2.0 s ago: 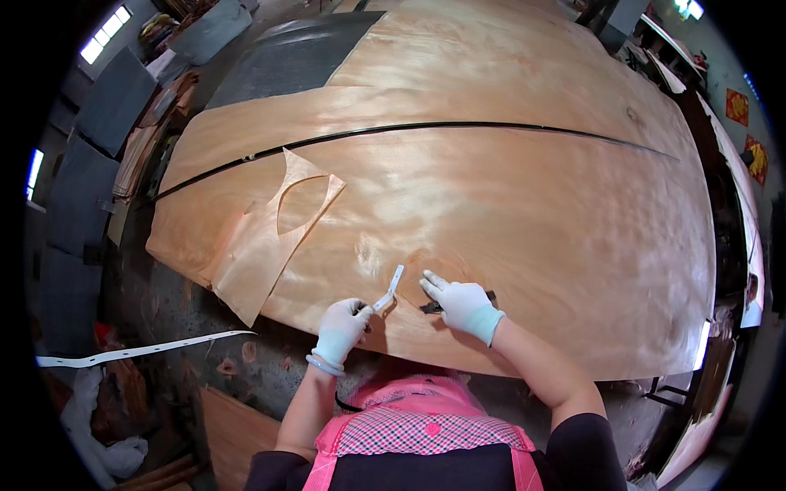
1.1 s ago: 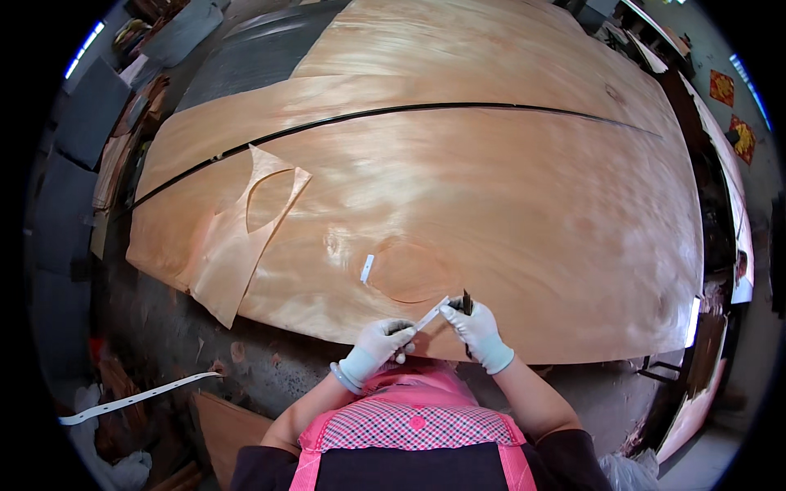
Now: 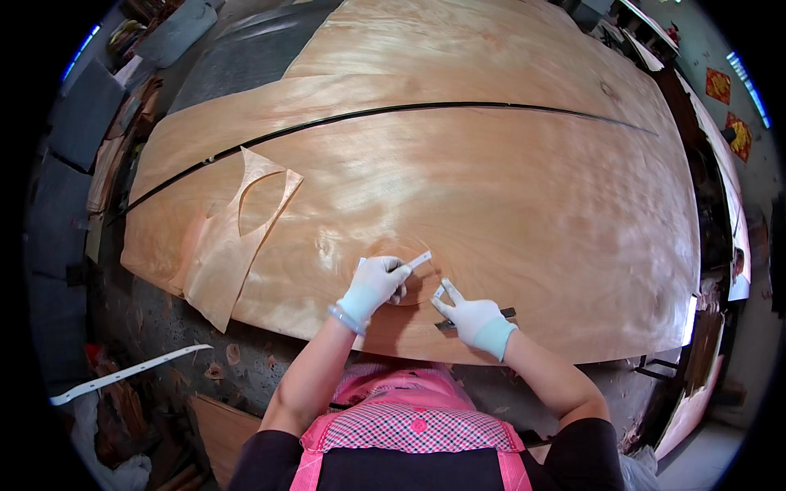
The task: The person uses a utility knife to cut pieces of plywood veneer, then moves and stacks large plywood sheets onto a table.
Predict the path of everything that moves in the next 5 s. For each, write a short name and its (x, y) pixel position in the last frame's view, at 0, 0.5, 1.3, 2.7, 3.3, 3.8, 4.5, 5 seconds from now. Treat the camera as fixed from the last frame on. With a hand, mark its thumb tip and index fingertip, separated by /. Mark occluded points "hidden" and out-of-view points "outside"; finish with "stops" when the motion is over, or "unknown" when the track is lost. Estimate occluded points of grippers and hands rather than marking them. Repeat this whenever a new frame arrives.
dark utility knife: (476, 318) (451, 290) (432, 334) (632, 331) (645, 327) (651, 336) (458, 368) (281, 327)
short white tape strip: hidden hidden hidden (619, 318) (639, 305) (644, 308) hidden hidden
left hand: (410, 273)/(406, 285) (404, 278)/(390, 281) (386, 323)/(386, 334) (616, 323)/(610, 329) (637, 309)/(636, 315) (620, 336)/(614, 350) (407, 399)/(419, 402) (288, 423)/(298, 418)
right hand: (457, 326)/(436, 298) (433, 289)/(411, 263) (412, 335)/(389, 309) (632, 337)/(640, 320) (646, 330)/(648, 310) (645, 335)/(636, 322) (461, 373)/(441, 366) (258, 311)/(261, 319)

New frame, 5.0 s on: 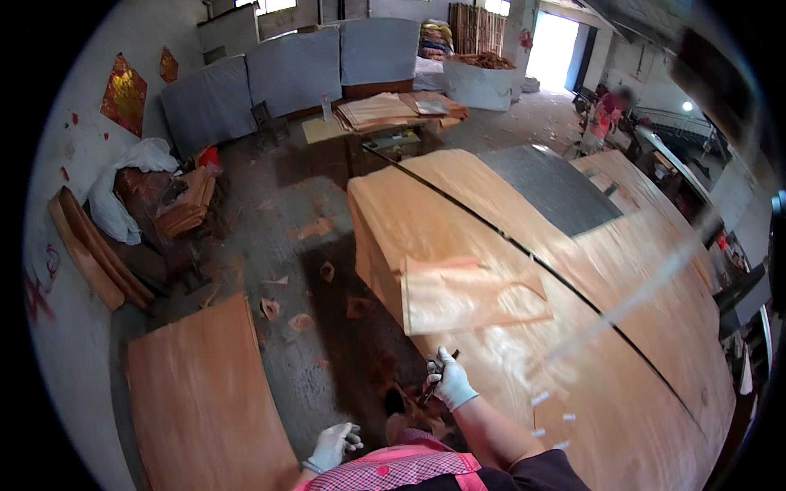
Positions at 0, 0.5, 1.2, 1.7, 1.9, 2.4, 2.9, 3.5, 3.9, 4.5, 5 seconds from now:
dark utility knife: (440, 373) (405, 248) (347, 179) (384, 178) (390, 175) (451, 183) (408, 189) (325, 214) (286, 210) (225, 204) (176, 200)
long black rod: (571, 288) (571, 288) (571, 288) (469, 192) (472, 192) (455, 196) (480, 198) (388, 192) (322, 194) (218, 202) (177, 221)
veneer offcut with oval cutouts: (473, 295) (430, 263) (355, 169) (367, 116) (374, 109) (386, 100) hidden hidden hidden hidden hidden
large patched veneer sheet: (565, 356) (565, 356) (565, 356) (565, 356) (565, 356) (453, 197) (449, 182) (432, 236) (394, 189) (249, 245) (188, 295)
left hand: (347, 424)/(357, 429) (264, 331)/(271, 333) (327, 167)/(337, 162) (346, 109)/(347, 107) (348, 105)/(351, 104) (374, 149)/(386, 153) (379, 163)/(380, 168) (380, 181)/(374, 182) (324, 165)/(329, 166) (327, 221)/(324, 222) (316, 252)/(310, 269)
right hand: (441, 348)/(432, 354) (396, 243)/(394, 249) (333, 177)/(338, 183) (378, 175)/(393, 175) (390, 168)/(399, 175) (455, 173)/(468, 170) (422, 185)/(421, 190) (325, 227)/(329, 216) (347, 190)/(346, 188) (204, 196)/(208, 184) (157, 221)/(158, 207)

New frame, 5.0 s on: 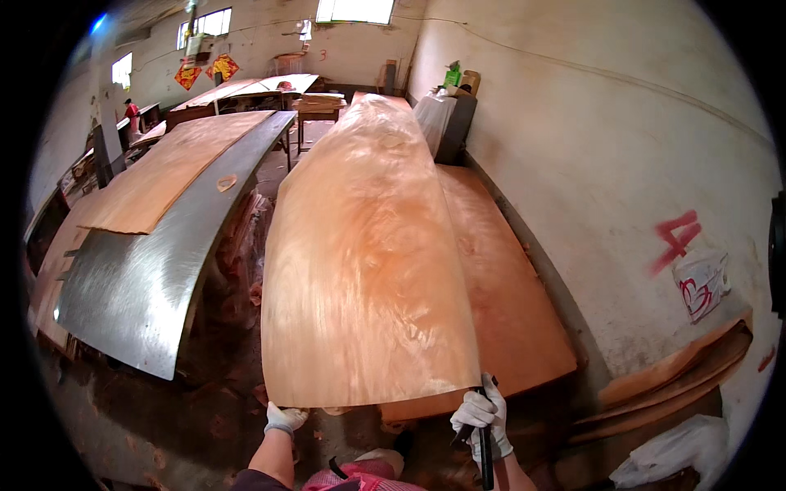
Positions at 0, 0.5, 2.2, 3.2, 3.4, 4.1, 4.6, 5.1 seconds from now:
dark utility knife: (463, 433) (552, 409) hidden hidden hidden hidden hidden hidden
long black rod: (485, 448) (566, 408) (567, 386) (553, 394) (549, 389) (558, 394) (573, 303) (532, 277)
large patched veneer sheet: (368, 245) (429, 263) (456, 319) (454, 344) (458, 342) (471, 313) (486, 313) (466, 305)
oval veneer patch: hidden (458, 180) hidden (474, 262) (477, 260) (478, 252) stops
left hand: (268, 398)/(289, 398) (296, 401)/(304, 395) (415, 415)/(413, 420) (408, 435)/(408, 437) (405, 432)/(405, 438) (471, 416)/(461, 404) (472, 416)/(460, 405) (472, 400)/(455, 396)
right hand: (488, 375)/(482, 377) (562, 371)/(554, 368) (563, 365)/(562, 373) (555, 387)/(553, 392) (554, 385)/(553, 387) (548, 426)/(551, 433) (602, 381)/(605, 386) (561, 386)/(564, 391)

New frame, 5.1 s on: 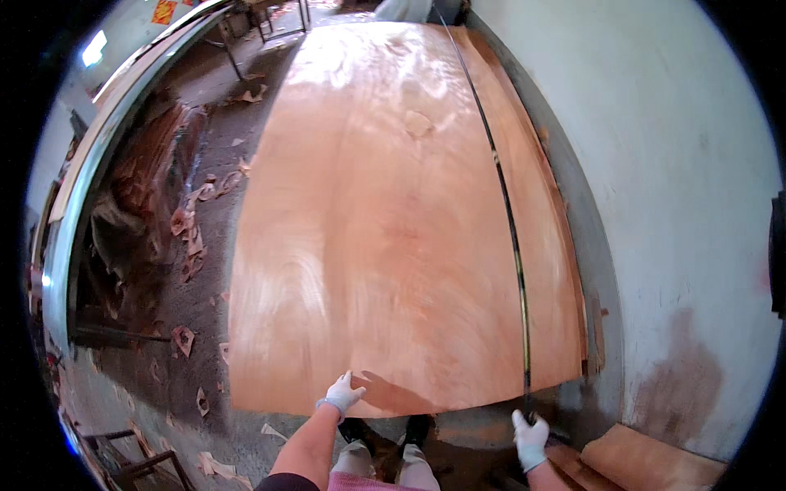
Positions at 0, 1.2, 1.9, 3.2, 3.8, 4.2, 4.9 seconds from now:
long black rod: (501, 184) (158, 177) (71, 186) (57, 218) stops
large patched veneer sheet: (387, 221) (101, 100) stops
left hand: (365, 389)/(350, 371) (199, 482)/(204, 482) (112, 386)/(116, 382) (65, 303)/(69, 309) (63, 298)/(67, 302) stops
right hand: (517, 413)/(520, 423) (202, 360)/(207, 383) (93, 266)/(97, 275) (76, 205)/(80, 197) (74, 203)/(76, 196) stops

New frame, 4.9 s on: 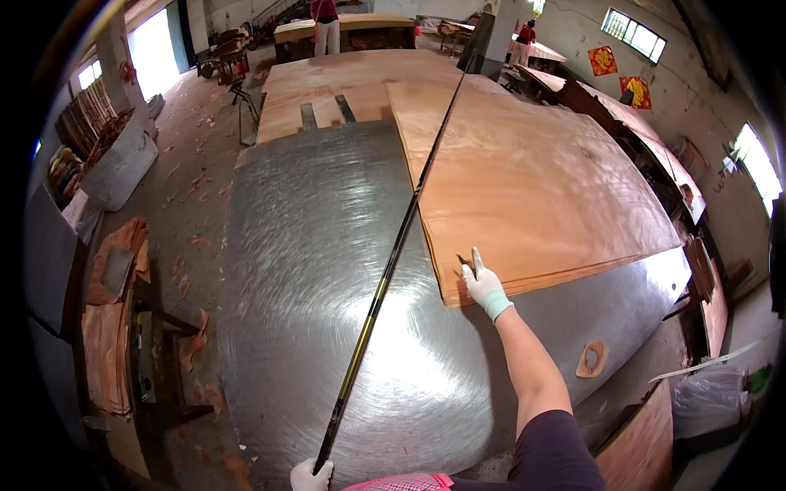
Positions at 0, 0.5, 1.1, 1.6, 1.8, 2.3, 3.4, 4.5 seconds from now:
dark utility knife: (465, 264) (451, 280) (455, 282) (453, 281) (451, 282) (465, 274) (467, 276) (476, 260)
long black rod: (407, 221) (396, 213) (395, 212) (395, 213) (395, 212) (393, 212) (395, 214) (390, 206)
right hand: (465, 271)/(476, 251) (449, 294)/(449, 272) (452, 289)/(456, 281) (448, 293)/(454, 278) (445, 294)/(454, 279) (453, 285)/(456, 283) (458, 285)/(463, 280) (458, 261)/(458, 257)

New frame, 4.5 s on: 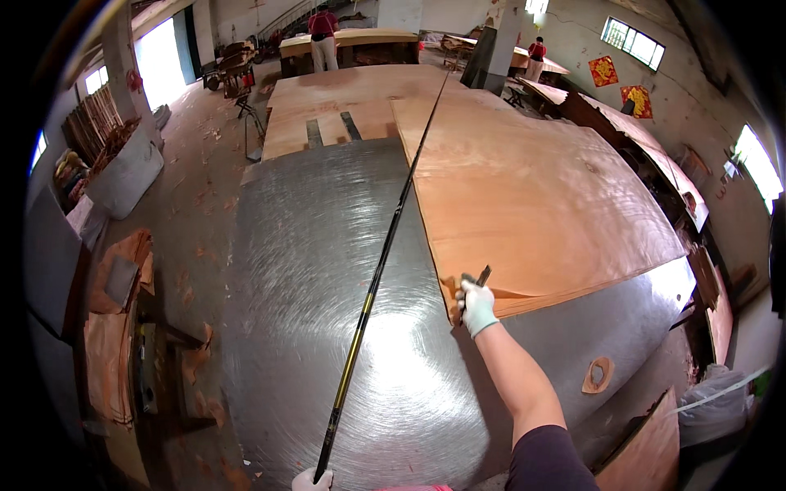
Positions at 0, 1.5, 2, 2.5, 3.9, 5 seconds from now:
dark utility knife: (480, 280) hidden outside outside outside (578, 485)
long black rod: (394, 227) (462, 402) (342, 445) (446, 367) stops
veneer offcut with oval cutouts: (107, 366) (107, 366) (107, 366) (107, 366) (164, 322) (603, 300)
large veneer sheet with knot: (534, 196) outside (429, 427) (508, 304) stops
left hand: (330, 472)/(330, 479) outside (211, 488)/(208, 486) (136, 439)/(134, 435) (195, 409)/(187, 388) (580, 347)/(591, 339)
right hand: (462, 281)/(462, 277) outside outside outside outside (570, 484)/(570, 479)

